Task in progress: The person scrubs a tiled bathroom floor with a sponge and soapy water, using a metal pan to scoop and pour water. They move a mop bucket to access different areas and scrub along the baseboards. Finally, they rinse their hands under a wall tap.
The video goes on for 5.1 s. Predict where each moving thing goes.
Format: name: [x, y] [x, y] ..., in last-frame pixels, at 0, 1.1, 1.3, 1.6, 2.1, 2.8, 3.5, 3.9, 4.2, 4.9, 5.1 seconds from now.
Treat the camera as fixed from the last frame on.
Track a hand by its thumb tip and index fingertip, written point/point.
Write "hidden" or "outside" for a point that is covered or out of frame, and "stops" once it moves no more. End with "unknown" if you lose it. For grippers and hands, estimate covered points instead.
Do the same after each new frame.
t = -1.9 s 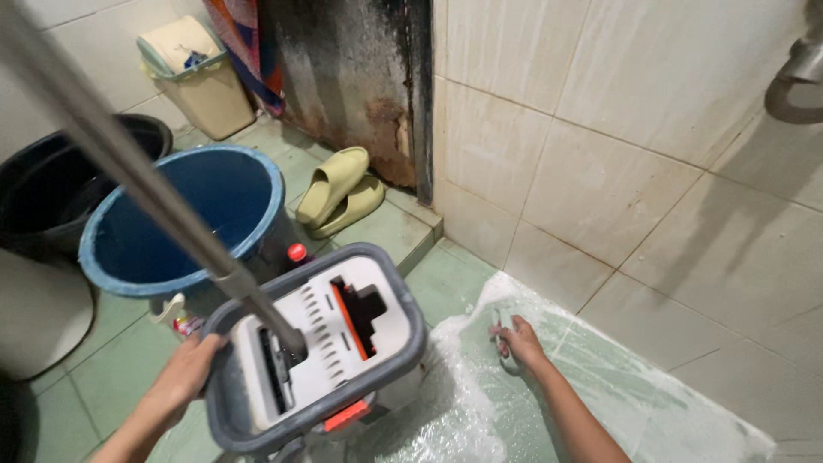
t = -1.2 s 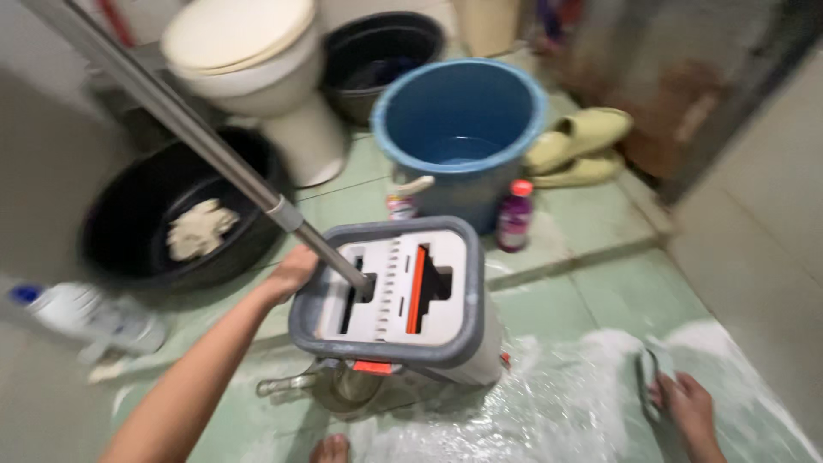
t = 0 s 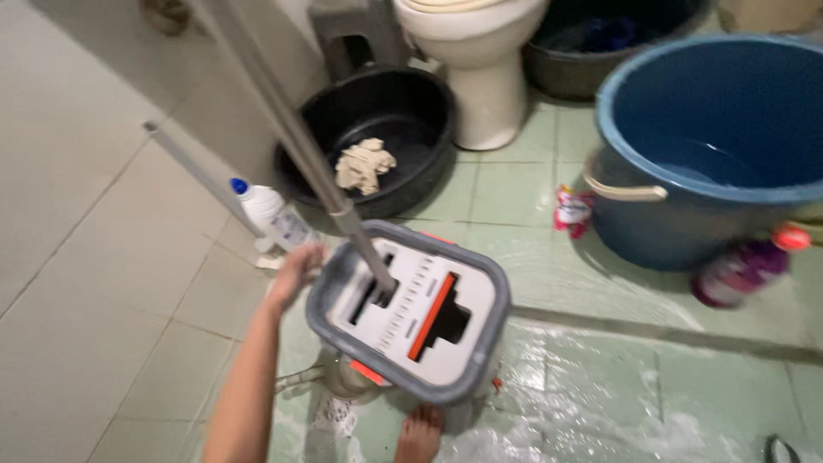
translucent gray water dipper: [342, 374] [158, 286] [294, 302] [729, 430] outside [688, 436] [620, 398] stops
white and gray scrub brush: [781, 450] [743, 366] [744, 406] outside outside outside outside outside outside outside outside
left hand: [320, 250]/[330, 256] [112, 286]/[113, 299] [235, 273]/[237, 275] [622, 405]/[589, 401] outside/[749, 456] [641, 451]/[627, 439] outside outside/[795, 462] outside/[793, 462] outside outside
right hand: [517, 394]/[508, 382] [620, 324]/[614, 323] [764, 387]/[756, 386] outside outside outside outside outside outside outside outside

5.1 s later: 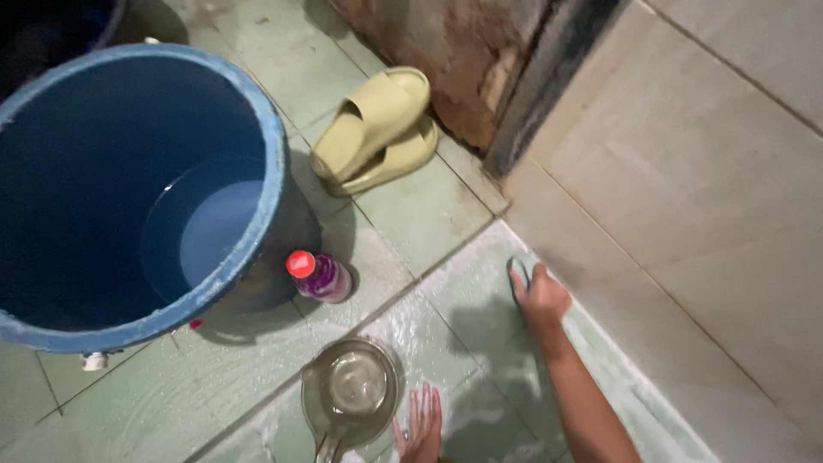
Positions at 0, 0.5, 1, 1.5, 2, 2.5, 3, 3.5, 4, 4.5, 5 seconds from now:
white and gray scrub brush: [519, 278] [444, 299] [443, 275] [413, 302] [410, 301] [424, 290] [404, 317] [437, 285] [392, 316] [449, 267] [474, 202]
left hand: [442, 425]/[431, 379] [429, 406]/[434, 379] [433, 407]/[433, 386] [438, 402]/[436, 383] [437, 405]/[429, 382] [439, 407]/[433, 378] [444, 404]/[442, 383] [445, 410]/[439, 385] [456, 421]/[447, 392] [443, 410]/[450, 379] [450, 439]/[445, 382]
right hand: [510, 275]/[532, 278] [445, 302]/[446, 289] [458, 267]/[455, 274] [441, 279]/[442, 285] [431, 274]/[437, 281] [433, 276]/[430, 288] [427, 286]/[434, 288] [441, 275]/[438, 280] [415, 290]/[404, 301] [443, 263]/[454, 267] [449, 217]/[471, 211]

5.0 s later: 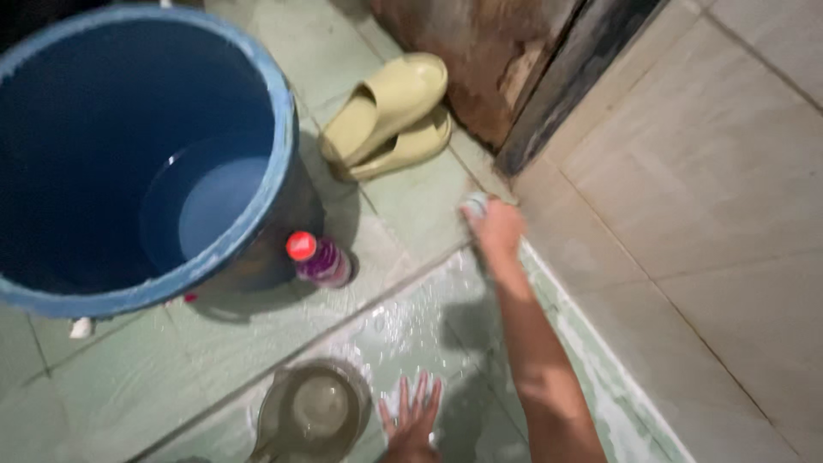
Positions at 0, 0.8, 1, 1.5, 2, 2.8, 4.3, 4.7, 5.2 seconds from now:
white and gray scrub brush: [477, 208] [479, 195] [387, 274] [374, 273] [376, 230] [342, 323] [562, 321] [525, 261] [472, 301]
left hand: [436, 445]/[434, 387] [427, 413]/[432, 388] [430, 413]/[434, 389] [427, 460]/[430, 384] [426, 459]/[431, 387] [435, 454]/[436, 390] [419, 406]/[441, 382] [447, 454]/[444, 384] [447, 454]/[453, 375]
right hand: [451, 222]/[474, 217] [448, 208]/[469, 203] [399, 259]/[406, 251] [365, 275]/[386, 261] [361, 242]/[376, 240] [335, 329]/[344, 321] [553, 318]/[575, 315] [515, 260]/[533, 263] [468, 297]/[478, 280]

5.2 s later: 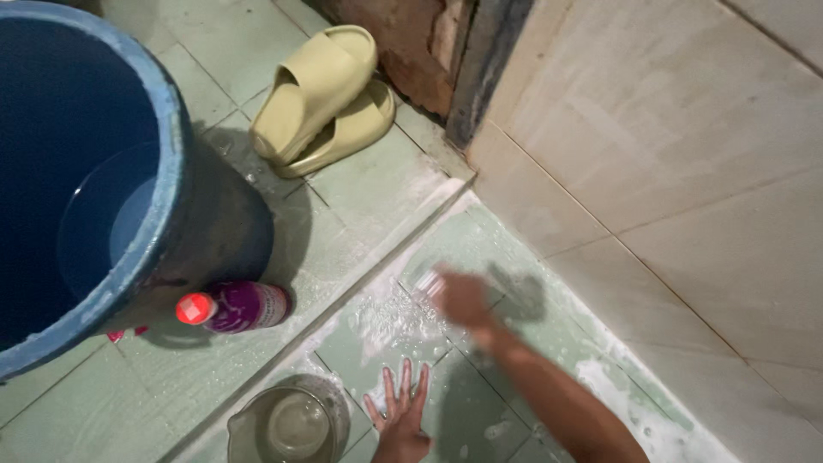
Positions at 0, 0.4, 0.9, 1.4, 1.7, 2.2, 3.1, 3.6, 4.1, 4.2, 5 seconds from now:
translucent gray water dipper: [288, 423] [288, 423] [288, 423] [288, 423] [288, 423] [290, 444] [310, 428] outside outside outside outside
white and gray scrub brush: [435, 286] [496, 280] [465, 242] [399, 321] [679, 441] [500, 362] outside [674, 429] [501, 310] [434, 305] [299, 413]
left hand: [424, 443]/[423, 363] [424, 444]/[422, 362] [435, 448]/[425, 368] [442, 448]/[428, 379] [425, 432]/[423, 385] [323, 442]/[322, 419] outside/[255, 441] outside/[439, 417] [437, 435]/[432, 411] [397, 441]/[381, 415] outside/[237, 460]
right hand: [430, 282]/[438, 263] [482, 284]/[503, 279] [452, 249]/[461, 248] [392, 330]/[403, 316] [668, 408]/[690, 429] [498, 365]/[503, 359] outside [661, 408]/[684, 428] [484, 301]/[507, 303] [425, 316]/[424, 306] [295, 410]/[309, 389]

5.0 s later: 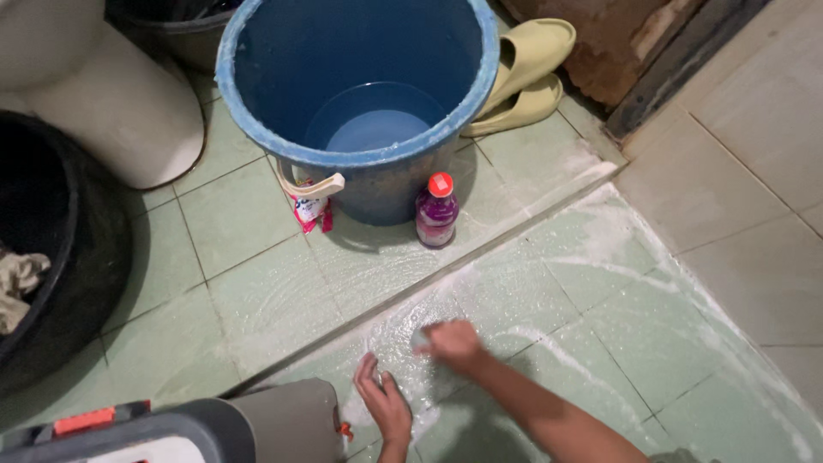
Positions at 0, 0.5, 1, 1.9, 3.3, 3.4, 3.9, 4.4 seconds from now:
white and gray scrub brush: [427, 340] [444, 315] [441, 317] [686, 313] [602, 295] [578, 278] [433, 319] [660, 324]
left hand: [385, 376]/[373, 360] [391, 365]/[383, 350] [393, 367]/[385, 347] [411, 365]/[394, 347] [432, 381]/[409, 351] [433, 384]/[410, 353] [432, 379]/[406, 351] [431, 377]/[406, 348]
right hand: [426, 335]/[437, 322] [432, 317]/[444, 315] [434, 310]/[442, 309] [707, 293]/[711, 311] [591, 274]/[612, 293] [569, 260]/[587, 275] [432, 320]/[443, 322] [644, 303]/[672, 320]

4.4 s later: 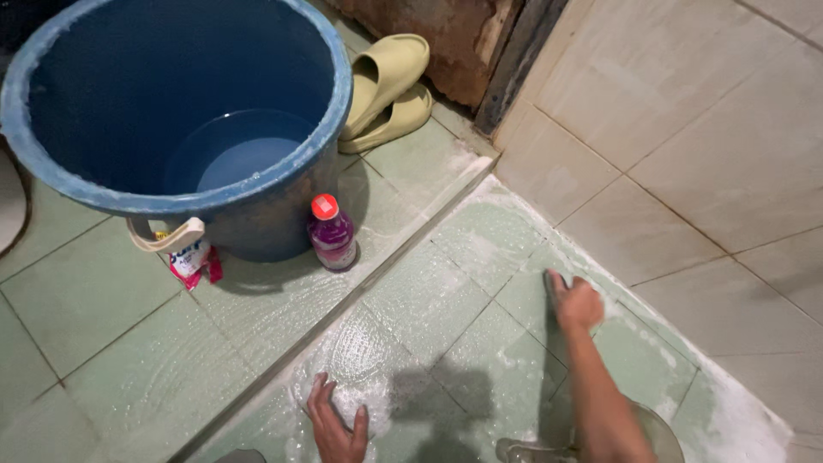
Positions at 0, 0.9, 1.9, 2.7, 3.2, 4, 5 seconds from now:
white and gray scrub brush: [554, 291] [435, 298] [325, 414] [448, 314] [447, 310] [461, 147] [466, 151]
left hand: [359, 405]/[328, 382] [319, 402]/[316, 383] [275, 402]/[268, 394] [317, 404]/[319, 389] [346, 392]/[341, 378] [410, 351]/[400, 325] [420, 339]/[402, 308]
right hand: [538, 275]/[563, 284] [423, 301]/[439, 305] [327, 410]/[326, 403] [446, 321]/[463, 305] [439, 323]/[461, 299] [454, 161]/[472, 140] [455, 165]/[473, 143]

